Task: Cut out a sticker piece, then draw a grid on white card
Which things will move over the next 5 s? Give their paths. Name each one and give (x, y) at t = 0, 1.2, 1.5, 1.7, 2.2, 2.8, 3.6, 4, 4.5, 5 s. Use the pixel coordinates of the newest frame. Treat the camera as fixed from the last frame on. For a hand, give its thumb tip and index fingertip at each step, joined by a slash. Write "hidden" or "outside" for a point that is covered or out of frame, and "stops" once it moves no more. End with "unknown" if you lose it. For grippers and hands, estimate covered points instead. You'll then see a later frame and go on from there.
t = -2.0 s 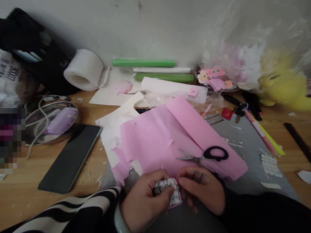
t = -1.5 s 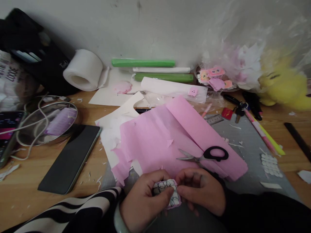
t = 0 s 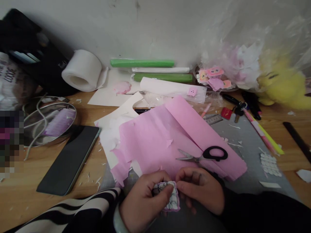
small white grid-patterned card with pink paper backing: (169, 196) (169, 200) (170, 200) (171, 199) (171, 198) (171, 192) (169, 185) (168, 183) (168, 186) (171, 190)
left hand: (178, 185)/(172, 197) (179, 190)/(175, 202) (177, 190)/(172, 201) (178, 190)/(174, 198) (178, 189)/(174, 195) (179, 184)/(173, 185) (178, 178)/(169, 179) (180, 183)/(174, 189) (180, 183)/(173, 193) (184, 188)/(175, 198)

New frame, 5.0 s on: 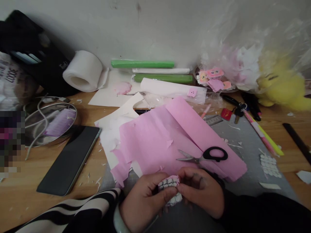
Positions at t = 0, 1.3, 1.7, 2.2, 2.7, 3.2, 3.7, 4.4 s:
small white grid-patterned card with pink paper backing: (171, 190) (172, 194) (170, 194) (169, 194) (171, 196) (168, 188) (165, 182) (165, 184)
left hand: (184, 188)/(175, 199) (179, 186)/(180, 198) (180, 185)/(183, 198) (177, 186)/(178, 199) (179, 187)/(178, 199) (178, 185)/(177, 194) (177, 177)/(172, 184) (178, 180)/(174, 188)
right hand: (171, 188)/(178, 188) (173, 184)/(179, 187) (178, 169)/(177, 180) (174, 180)/(177, 184) (172, 185)/(178, 187) (173, 179)/(177, 186) (171, 183)/(175, 187) (172, 186)/(171, 188)

